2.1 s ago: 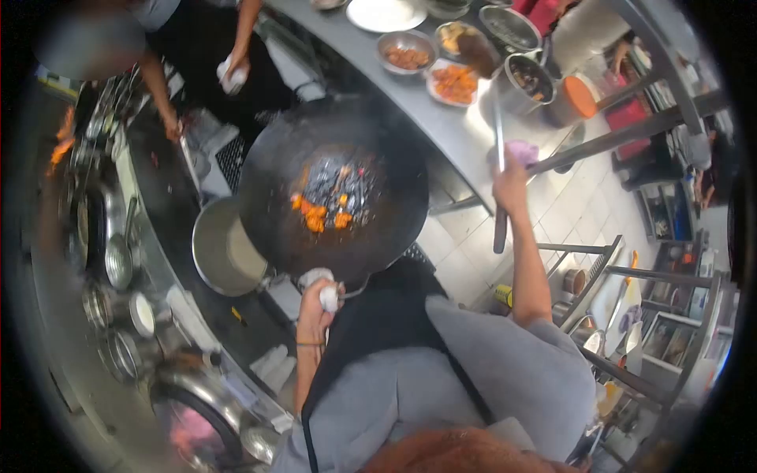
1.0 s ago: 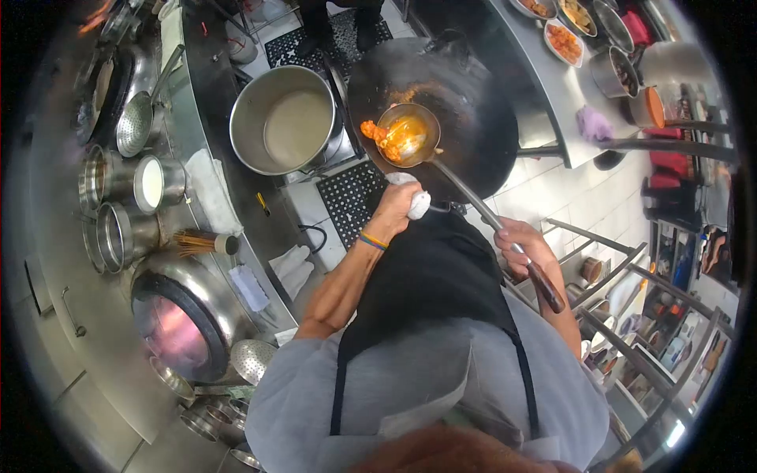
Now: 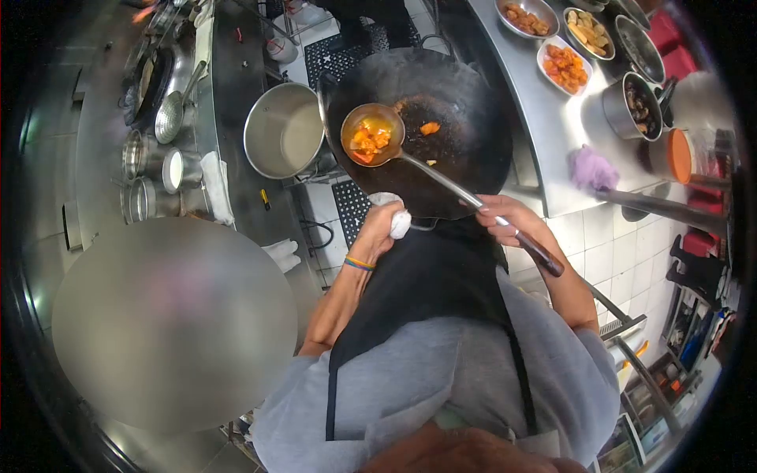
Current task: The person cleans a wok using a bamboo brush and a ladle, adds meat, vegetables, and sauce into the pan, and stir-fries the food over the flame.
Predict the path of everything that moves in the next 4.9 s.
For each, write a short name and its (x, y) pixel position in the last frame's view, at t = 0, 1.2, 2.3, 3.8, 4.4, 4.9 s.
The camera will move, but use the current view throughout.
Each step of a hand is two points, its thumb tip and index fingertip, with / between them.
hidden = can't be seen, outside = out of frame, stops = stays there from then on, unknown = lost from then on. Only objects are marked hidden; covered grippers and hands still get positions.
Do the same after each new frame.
large black wok: (420, 134) (385, 132) (419, 144) (414, 149) (397, 140) (339, 116)
long-handled steel ladle: (373, 134) (330, 131) (575, 48) (579, 55) (572, 35) (301, 126)
white cloth: (396, 218) (369, 196) (377, 216) (376, 222) (366, 222) (330, 221)
left hand: (403, 203)/(403, 205) (374, 180)/(372, 185) (385, 205)/(385, 210) (382, 208)/(383, 214) (370, 210)/(375, 212) (334, 210)/(339, 214)
right hand: (483, 210)/(470, 205) (424, 218)/(410, 208) (566, 169)/(581, 150) (562, 188)/(578, 163) (552, 198)/(564, 171) (395, 225)/(391, 218)

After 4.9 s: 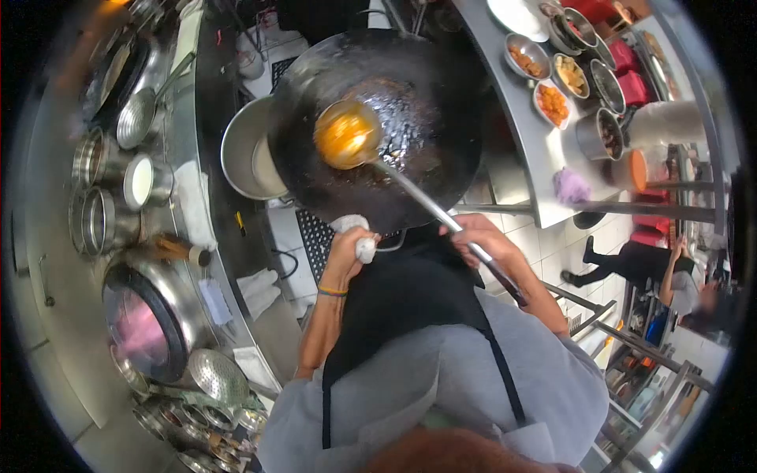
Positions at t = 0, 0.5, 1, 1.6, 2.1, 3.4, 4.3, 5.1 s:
large black wok: (376, 130) (323, 127) (311, 135) (324, 147) (369, 143) (321, 191) (226, 299) (156, 308)
long-handled steel ladle: (348, 134) (325, 137) (336, 135) (321, 155) (345, 157) (319, 216) (226, 352) (125, 418)
white cloth: (361, 242) (355, 245) (383, 241) (362, 255) (383, 255) (389, 299) (319, 339) (195, 310)
shallow steel bowl: (528, 57) (528, 57) (535, 42) (512, 54) (440, 65) (537, 51) hidden hidden
fried meat pieces: (525, 61) (525, 61) (531, 38) (508, 57) (422, 110) (347, 183) (229, 305) (163, 314)
left hand: (366, 230)/(371, 235) (368, 230)/(368, 238) (393, 221)/(400, 226) (371, 240)/(372, 249) (387, 239)/(393, 242) (390, 283)/(394, 289) (299, 342)/(305, 343) (183, 323)/(184, 321)
right hand: (457, 239)/(445, 233) (505, 89)/(489, 100) (525, 64)/(519, 59) (519, 80)/(510, 76) (482, 84)/(471, 43) (497, 59)/(490, 66) (264, 223)/(245, 199) (151, 351)/(153, 347)

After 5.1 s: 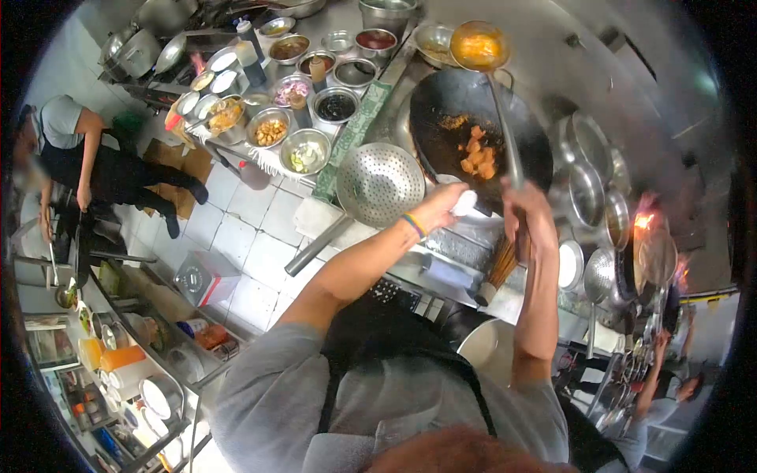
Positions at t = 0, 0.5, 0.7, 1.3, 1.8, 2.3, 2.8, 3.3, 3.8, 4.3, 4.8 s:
long-handled steel ladle: (479, 46) (363, 20) (359, 25) (400, 17) (480, 67) (539, 94) (494, 175) (500, 112) (493, 140) (489, 141) (486, 128)
white cloth: (462, 201) (396, 244) stops
fried meat pieces: (478, 155) (477, 153) (476, 152) (475, 149) (475, 149) (476, 158) (481, 149) (475, 131) stops
left hand: (466, 186)/(468, 191) (397, 253)/(390, 232) (390, 253)/(390, 235) (401, 255)/(396, 233) (412, 245)/(405, 222) (493, 219)/(482, 217) (496, 228)/(483, 227) (485, 209)/(479, 205) (278, 135)/(276, 135) (279, 132)/(274, 130) (277, 128)/(275, 128)
right hand: (510, 189)/(504, 183) (394, 63)/(397, 67) (388, 57)/(389, 64) (438, 46)/(439, 50) (553, 128)/(543, 131) (568, 264)/(575, 244) (566, 311)/(574, 286) (535, 231)/(546, 216) (523, 254)/(535, 239) (519, 252)/(532, 239) (484, 221)/(497, 210)

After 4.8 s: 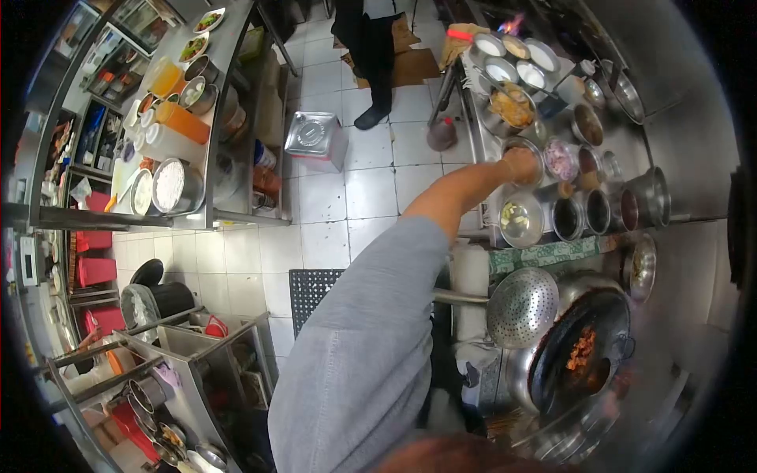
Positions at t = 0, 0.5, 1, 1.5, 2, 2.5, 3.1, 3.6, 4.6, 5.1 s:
long-handled steel ladle: (598, 375) (605, 393) (600, 386) (610, 394) (624, 457) (615, 428) (617, 426) (607, 436) (603, 447) (625, 445)
fried meat pieces: (581, 350) (581, 350) (581, 350) (581, 350) (581, 350) (581, 350) (581, 350) (581, 350) (570, 362) (576, 362)
left hand: (528, 173)/(526, 169) (609, 251)/(608, 247) (597, 388)/(597, 382) outside unknown
right hand: (529, 410)/(539, 411) (520, 430)/(524, 430) (497, 440)/(508, 440) (513, 444)/(523, 436) (558, 472)/(556, 470) (601, 455)/(600, 455) (604, 448)/(603, 450) (601, 452)/(600, 451) (571, 455)/(568, 455) (592, 454)/(589, 454)

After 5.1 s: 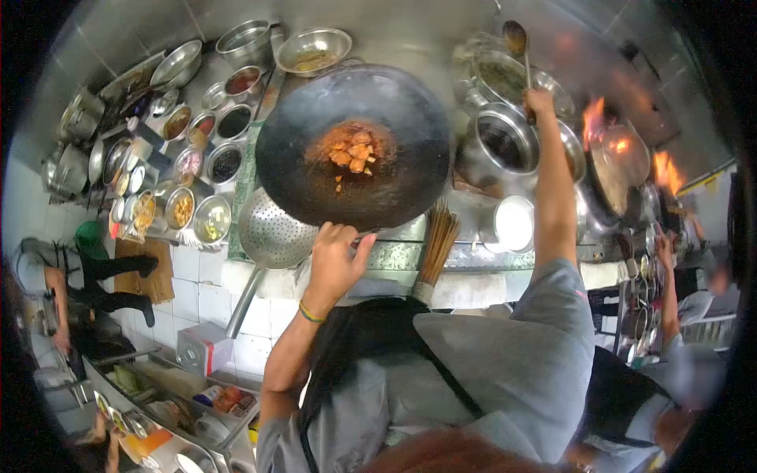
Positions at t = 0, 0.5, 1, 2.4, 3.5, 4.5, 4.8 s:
long-handled steel ladle: (515, 38) (526, 43) (501, 81) (522, 228) (529, 226) (393, 129) (330, 121)
white cloth: hidden hidden hidden hidden (310, 279) (303, 248) (322, 222)
fried meat pieces: (352, 150) (355, 150) (352, 150) (365, 138) stops
left hand: (371, 237)/(355, 245) (376, 236)/(360, 244) (360, 242)/(343, 247) (481, 262)/(484, 257) (310, 297)/(293, 271) (282, 237)/(312, 231) (294, 205)/(321, 209)
right hand: (525, 89)/(524, 94) (537, 107)/(533, 109) (531, 155)/(537, 144) (477, 319)/(492, 309) (483, 313)/(490, 303) (432, 246)/(430, 248) (387, 202)/(389, 193)

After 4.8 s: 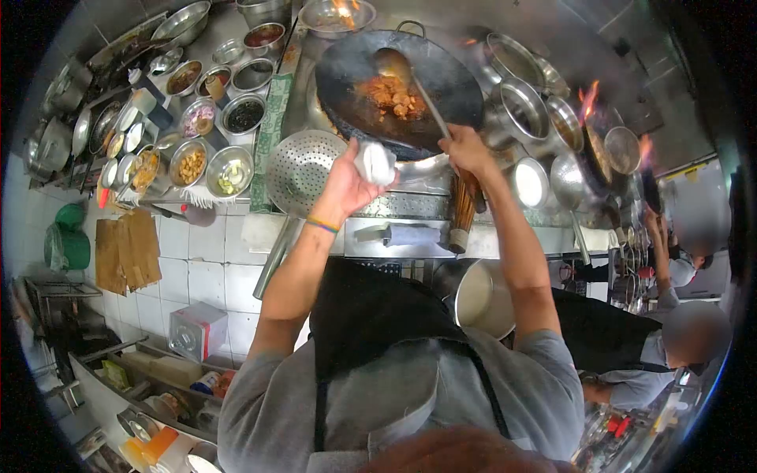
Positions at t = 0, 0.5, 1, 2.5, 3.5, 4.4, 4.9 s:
large black wok: (399, 95) (400, 95) (397, 97) (400, 101) (405, 112) (402, 99) (402, 106)
long-handled steel ladle: (394, 66) (422, 90) (418, 125) (422, 122) hidden (535, 92) (416, 82)
white cloth: (375, 163) (374, 140) (383, 140) (392, 145) (380, 164) (388, 143) (393, 157)
fried meat pieces: (396, 98) (421, 113) (392, 88) (402, 89) (414, 99) (397, 100) (389, 107)
left hand: (356, 141)/(385, 146) (383, 119)/(379, 127) (394, 122)/(390, 128) (400, 126)/(399, 131) (383, 149)/(386, 152) (391, 125)/(392, 131) (395, 138)/(399, 142)
right hand: (446, 144)/(443, 138) (495, 162)/(493, 145) (506, 201)/(505, 178) (511, 211)/(509, 186) (482, 200)/(487, 176) (563, 157)/(566, 151) (505, 180)/(507, 160)

